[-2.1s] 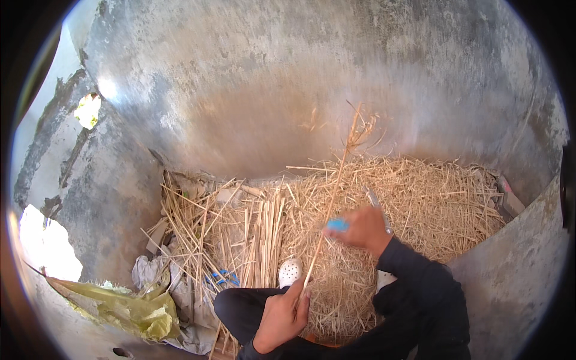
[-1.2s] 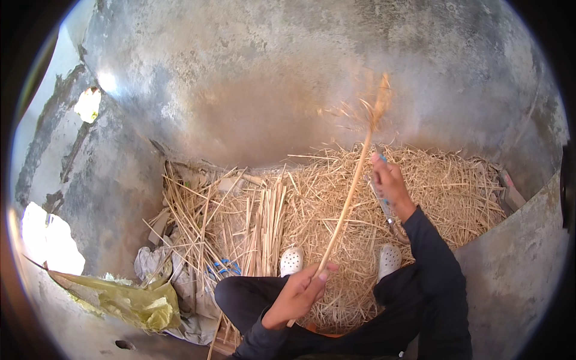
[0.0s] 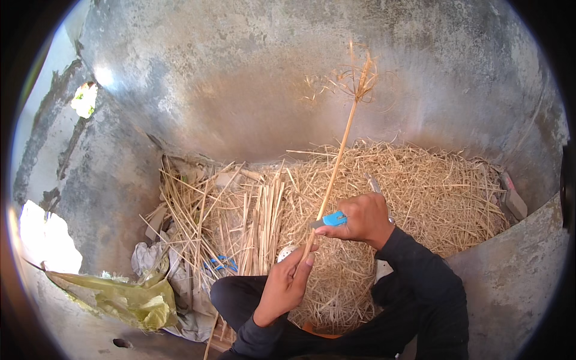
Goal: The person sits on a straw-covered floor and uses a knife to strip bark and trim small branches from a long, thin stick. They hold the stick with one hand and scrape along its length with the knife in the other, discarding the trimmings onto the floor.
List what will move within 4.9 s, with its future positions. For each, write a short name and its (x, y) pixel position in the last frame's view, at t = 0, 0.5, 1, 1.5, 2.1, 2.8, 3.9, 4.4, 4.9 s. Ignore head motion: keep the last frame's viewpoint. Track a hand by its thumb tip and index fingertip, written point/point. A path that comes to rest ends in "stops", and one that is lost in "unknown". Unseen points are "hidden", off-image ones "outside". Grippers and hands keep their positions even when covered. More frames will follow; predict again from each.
long thin bamboo stick: (333, 180) (332, 185) (333, 196) (340, 194) (342, 203) (300, 169) (310, 199) (312, 212) (316, 230)
blue utility knife: (342, 219) (343, 212) (346, 210) (366, 181) (384, 163) (341, 208) (335, 195) (337, 199) (341, 207)
left hand: (312, 258)/(315, 247) (307, 274)/(308, 260) (299, 289)/(299, 274) (296, 289)/(296, 271) (300, 302)/(305, 291) (291, 237)/(315, 220) (303, 216)/(305, 224) (309, 237)/(310, 247) (312, 265)/(317, 258)
right hand: (317, 235)/(349, 220) (323, 217)/(347, 214) (323, 219)/(350, 215) (344, 187)/(369, 191) (369, 152)/(375, 170) (338, 211)/(337, 207) (320, 199)/(346, 194) (318, 208)/(345, 202) (321, 223)/(348, 215)

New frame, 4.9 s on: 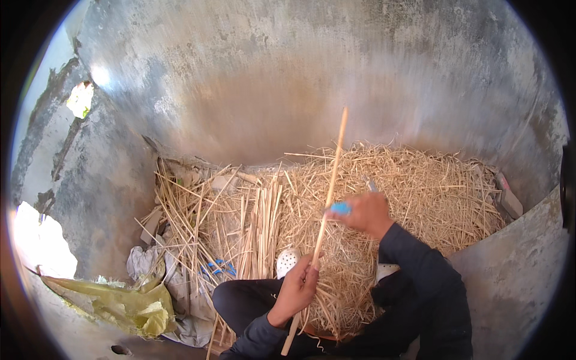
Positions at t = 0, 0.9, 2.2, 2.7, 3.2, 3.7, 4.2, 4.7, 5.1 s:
long thin bamboo stick: (321, 231) (317, 237) (328, 227) (334, 229) (343, 244) (316, 238) (321, 237) (333, 240) (325, 244)
blue utility knife: (346, 209) (345, 216) (352, 217) (358, 200) (380, 174) (378, 171) (345, 224) (371, 181) (369, 180)
left hand: (318, 266)/(322, 260) (314, 280)/(320, 272) (321, 284)/(318, 261) (319, 297)/(316, 276) (324, 302)/(326, 284) (298, 306)/(299, 289) (310, 297)/(305, 280) (306, 302)/(311, 283) (301, 298)/(307, 275)
right hand: (326, 225)/(352, 216) (325, 224)/(352, 219) (335, 225)/(361, 216) (339, 208)/(363, 203) (361, 183)/(386, 175) (361, 169)/(377, 179) (326, 237)/(353, 226) (346, 198)/(364, 200) (353, 183)/(377, 188)

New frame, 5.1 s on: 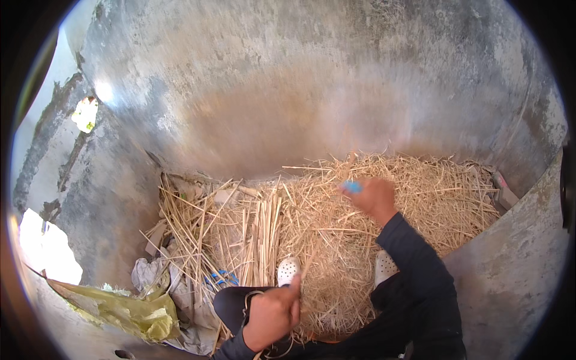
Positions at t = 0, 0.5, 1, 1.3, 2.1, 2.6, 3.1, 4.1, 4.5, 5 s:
long thin bamboo stick: (315, 247) (307, 247) (306, 250) (311, 253) (300, 248) (317, 250) (323, 277) (247, 188) (245, 189) (264, 192)
blue utility knife: (356, 187) (330, 236) (340, 215) (344, 210) (340, 211) (349, 191) (388, 165) (327, 293) stops
long wooden-handled knife: (379, 218) (379, 218) (379, 218) (379, 218) (379, 218) (379, 218) (379, 218) (379, 218) (371, 222) (363, 223)
left hand: (295, 298)/(300, 276) (288, 294)/(293, 273) (292, 290)/(295, 272) (292, 298)/(297, 278) (287, 298)/(286, 284) (300, 309)/(299, 294) (295, 327)/(301, 319) (272, 197)/(278, 199) (271, 201)/(276, 203) (270, 192)/(274, 195)
right hand: (341, 191)/(366, 195) (314, 246)/(337, 239) (323, 222)/(350, 217) (334, 212)/(359, 213) (329, 218)/(346, 214) (334, 198)/(357, 203) (377, 159)/(390, 170) (357, 254)/(361, 256) (398, 248)/(403, 242) (379, 238)/(385, 235)

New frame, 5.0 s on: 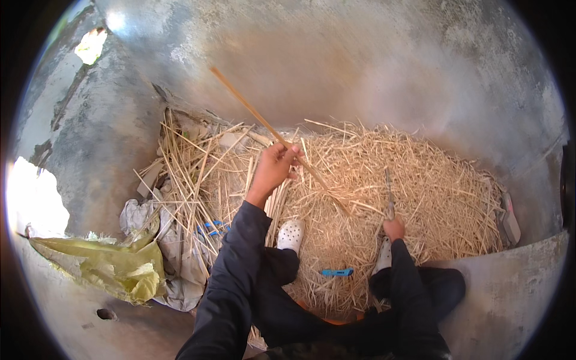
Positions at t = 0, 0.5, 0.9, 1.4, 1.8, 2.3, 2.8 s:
long thin bamboo stick: (288, 147) (304, 165) (294, 158) (284, 163) (291, 167) (291, 170) (285, 173)
long wooden-handled knife: (391, 205) (370, 228) (305, 224) (305, 231) (304, 226) (321, 242) (308, 239)
left hand: (296, 148)/(298, 153) (308, 140)/(313, 142) (293, 130)/(295, 136) (277, 134)/(283, 146) (282, 136)/(288, 154) (276, 138)/(283, 157) (267, 139)/(275, 161)
right hand: (386, 220)/(392, 218) (356, 253)/(360, 255) (310, 259)/(314, 257) (311, 257)/(314, 257) (306, 251)/(310, 253) (321, 265)/(323, 266) (308, 258)/(311, 262)

